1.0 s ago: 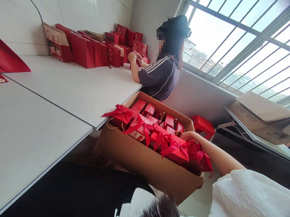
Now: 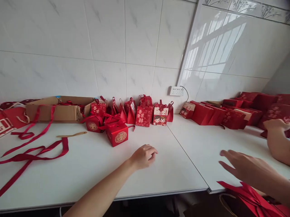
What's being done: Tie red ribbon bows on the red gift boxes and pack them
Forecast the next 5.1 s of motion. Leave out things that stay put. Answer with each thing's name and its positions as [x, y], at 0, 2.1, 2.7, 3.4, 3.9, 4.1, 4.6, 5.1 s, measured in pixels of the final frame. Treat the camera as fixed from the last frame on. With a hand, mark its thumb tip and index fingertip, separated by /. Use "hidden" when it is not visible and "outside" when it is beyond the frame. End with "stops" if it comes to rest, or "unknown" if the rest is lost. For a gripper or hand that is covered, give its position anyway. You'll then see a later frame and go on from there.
red square gift box with gold emblem and bow: [117, 134] [148, 135] [147, 135] [149, 143] [148, 142] [148, 141] [147, 141] [147, 132]
right hand: [208, 157]/[209, 156] [157, 125]/[153, 129] [153, 130]/[159, 136] [155, 123]/[156, 133] [152, 128]/[156, 136] [153, 129]/[157, 136] [152, 130]/[155, 135] [146, 144]/[152, 122]

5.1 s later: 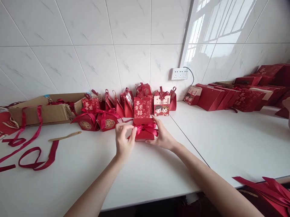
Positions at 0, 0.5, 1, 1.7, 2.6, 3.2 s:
red square gift box with gold emblem and bow: [145, 130] [147, 126] [147, 127] [160, 118] [208, 154] hidden
left hand: [137, 128]/[135, 130] [147, 140]/[148, 141] [147, 140]/[147, 142] [131, 126]/[129, 129] [130, 126]/[133, 127] unknown
right hand: [146, 141]/[151, 115] [145, 140]/[160, 113] [146, 140]/[161, 114] [163, 115]/[151, 118] [211, 180]/[226, 141] unknown

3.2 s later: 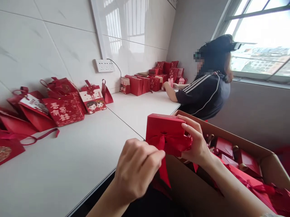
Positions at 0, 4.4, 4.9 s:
red square gift box with gold emblem and bow: [167, 136] [175, 119] hidden
red gold-emblem gift box with bow and cord handles: [9, 148] [9, 148] outside
left hand: [154, 154]/[164, 153] [51, 133]/[49, 125] [13, 151]/outside

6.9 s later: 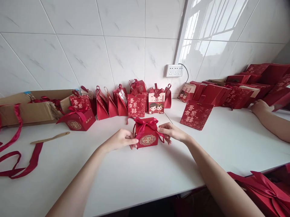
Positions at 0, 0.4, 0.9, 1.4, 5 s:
red gold-emblem gift box with bow and cord handles: [146, 134] [145, 135] [148, 140] stops
left hand: [140, 141]/[136, 146] [135, 139]/[134, 143] [122, 130]/[118, 132] [109, 122]/[110, 124] [145, 112]/[146, 118]
right hand: [154, 129]/[162, 135] [155, 133]/[165, 140] [165, 123]/[172, 128] [178, 115]/[184, 123] unknown

